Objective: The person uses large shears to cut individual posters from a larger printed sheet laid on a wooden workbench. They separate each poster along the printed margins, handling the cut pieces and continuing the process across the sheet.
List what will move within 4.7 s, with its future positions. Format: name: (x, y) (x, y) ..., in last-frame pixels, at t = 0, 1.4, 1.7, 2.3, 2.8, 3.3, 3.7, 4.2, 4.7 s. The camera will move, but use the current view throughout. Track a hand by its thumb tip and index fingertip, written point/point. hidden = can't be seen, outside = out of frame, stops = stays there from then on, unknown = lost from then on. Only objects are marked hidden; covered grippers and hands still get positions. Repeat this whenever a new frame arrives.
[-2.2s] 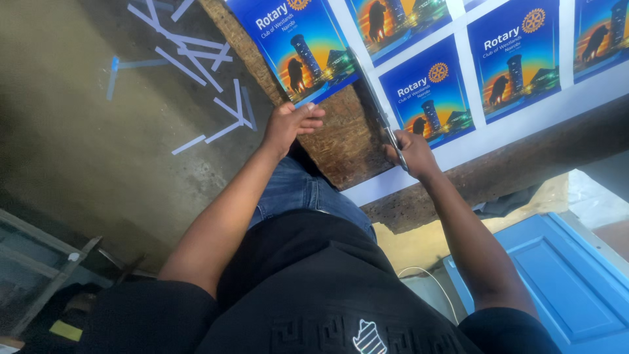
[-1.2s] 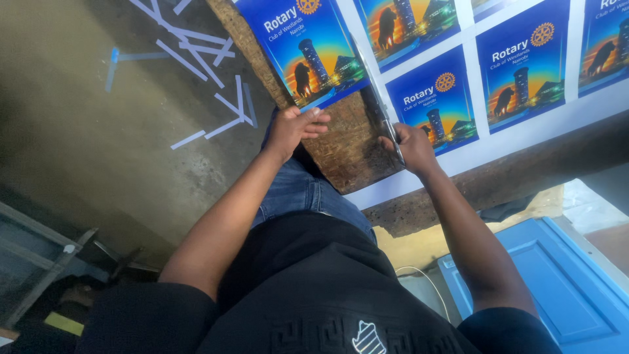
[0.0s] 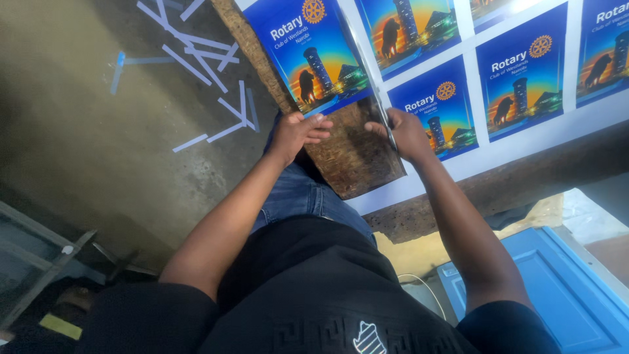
large metal shears: (377, 99) (368, 76) (365, 63) (363, 60) (361, 54) (361, 55) (361, 52) (355, 47) (357, 38)
blue Rotary poster: (313, 57) (306, 47) (306, 47) (304, 45) (303, 46) (301, 51) (311, 70) (216, 44) outside
left hand: (323, 114)/(324, 118) (322, 114)/(324, 118) (322, 116)/(325, 119) (323, 114)/(320, 121) (323, 114)/(324, 119) (324, 115)/(320, 120) (328, 142)/(312, 147) (251, 63)/(244, 43) outside
right hand: (363, 126)/(381, 130) (349, 103)/(371, 109) (348, 86)/(368, 90) (347, 86)/(369, 93) (343, 81)/(366, 89) (344, 82)/(366, 88) (349, 84)/(366, 88) (351, 78)/(371, 91) (349, 75)/(371, 89)

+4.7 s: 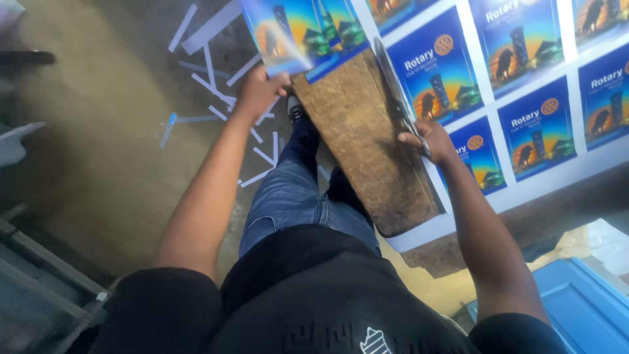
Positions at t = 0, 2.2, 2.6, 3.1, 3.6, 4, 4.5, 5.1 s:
blue Rotary poster: (280, 29) outside outside outside stops
blue Rotary poster: (339, 37) (339, 37) (339, 37) (339, 37) (309, 19) stops
left hand: (286, 74)/(286, 75) outside outside outside (314, 72)/(313, 76) stops
right hand: (400, 134)/(416, 143) (399, 135)/(413, 144) (400, 134)/(413, 143) (399, 141)/(416, 149) (398, 139)/(407, 142) (389, 130)/(399, 132) stops

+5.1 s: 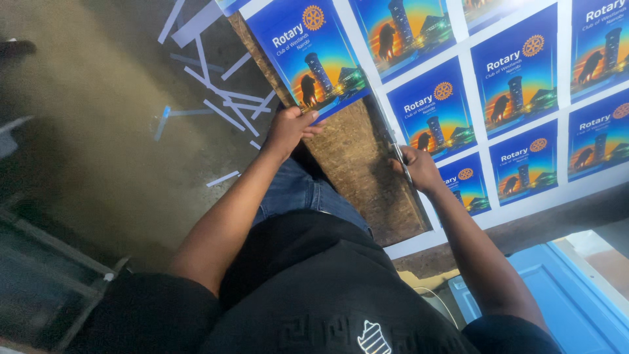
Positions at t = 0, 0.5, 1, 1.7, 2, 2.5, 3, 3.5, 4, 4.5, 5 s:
large metal shears: (392, 137) (388, 125) (384, 119) (382, 113) (376, 99) (375, 99) (372, 88) (368, 75) (366, 73) (362, 66) (360, 60)
right hand: (387, 162)/(395, 162) (381, 153)/(389, 152) (379, 142)/(387, 144) (373, 138)/(385, 140) (362, 127)/(379, 131) (362, 126)/(379, 132) (358, 116)/(375, 119) (349, 103)/(368, 103) (350, 103)/(367, 99) (346, 91)/(365, 93) (342, 83)/(363, 89)

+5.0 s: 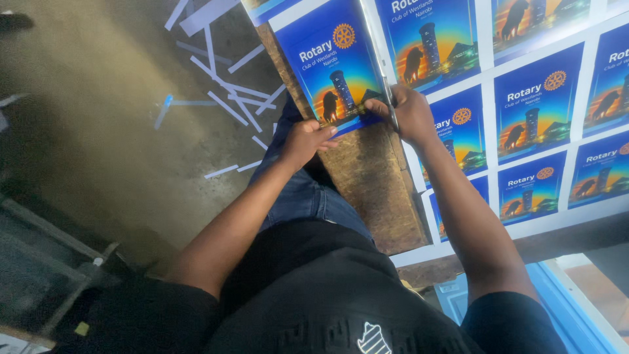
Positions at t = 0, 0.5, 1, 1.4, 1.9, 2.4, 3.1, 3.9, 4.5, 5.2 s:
large metal shears: (385, 81) (390, 88) (420, 143) (449, 105) (400, 107) (388, 105) (307, 153) (303, 102) stops
blue Rotary poster: (334, 73) (336, 77) (374, 137) (350, 111) (331, 120) (337, 113) (347, 123) (343, 129) stops
left hand: (339, 128)/(333, 130) (339, 137)/(336, 135) (331, 175)/(317, 176) (305, 158)/(302, 155) (330, 182)/(324, 182) (360, 163)/(353, 168) (281, 99)/(280, 98) (279, 106)/(278, 104) (281, 110)/(279, 110) (279, 108)/(280, 110)
right hand: (365, 102)/(384, 109) (373, 110)/(391, 113) (404, 154)/(418, 159) (424, 139)/(423, 154) (369, 140)/(389, 152) (365, 140)/(381, 147) (297, 187)/(294, 193) (274, 135)/(271, 139) (276, 133)/(272, 137) (272, 133)/(270, 143)

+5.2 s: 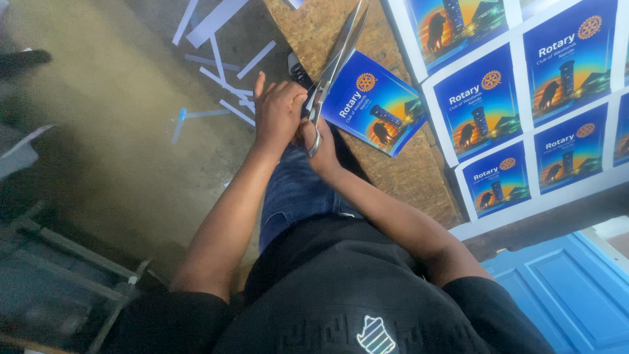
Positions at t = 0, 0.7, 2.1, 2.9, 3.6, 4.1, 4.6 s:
large metal shears: (324, 85) (371, 82) (497, 31) (496, 26) (493, 27) (489, 31) (540, 157)
blue Rotary poster: (371, 104) (370, 105) outside outside hidden hidden hidden
large printed poster sheet: (536, 102) (536, 102) (536, 102) (536, 102) (536, 102) (536, 102) (602, 160)
left hand: (303, 94)/(305, 96) (304, 104)/(267, 113) outside outside unknown
right hand: (300, 120)/(298, 130) (347, 134)/(350, 139) (475, 69)/(476, 85) (473, 67)/(476, 84) (467, 70)/(475, 84) (466, 71)/(475, 82) (506, 183)/(518, 185)

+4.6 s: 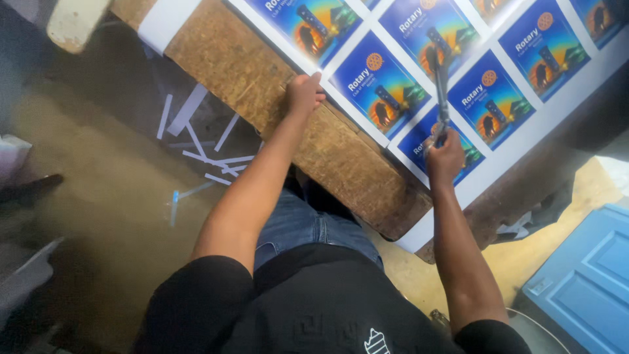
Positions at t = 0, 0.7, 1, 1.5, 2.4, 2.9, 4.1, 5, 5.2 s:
large metal shears: (442, 103) (479, 150) (454, 178) (437, 199) (433, 199) (459, 192) (508, 98) (502, 149) (467, 199)
large printed poster sheet: (447, 64) (420, 89) (388, 98) (376, 113) (411, 108) (411, 108) (408, 103) (423, 103) (428, 110)
left hand: (320, 75)/(318, 81) (309, 84)/(308, 92) (285, 111)/(281, 120) (271, 127)/(268, 132) (352, 205)/(351, 202) (378, 229)/(369, 226) (389, 229)/(377, 228) (382, 236)/(372, 235) (384, 236)/(377, 234)
right hand: (428, 138)/(441, 137) (466, 179)/(479, 169) (444, 207)/(458, 194) (427, 222)/(440, 214) (430, 226)/(440, 219) (462, 217)/(471, 208) (514, 127)/(524, 120) (497, 178)/(506, 172) (470, 232)/(471, 229)

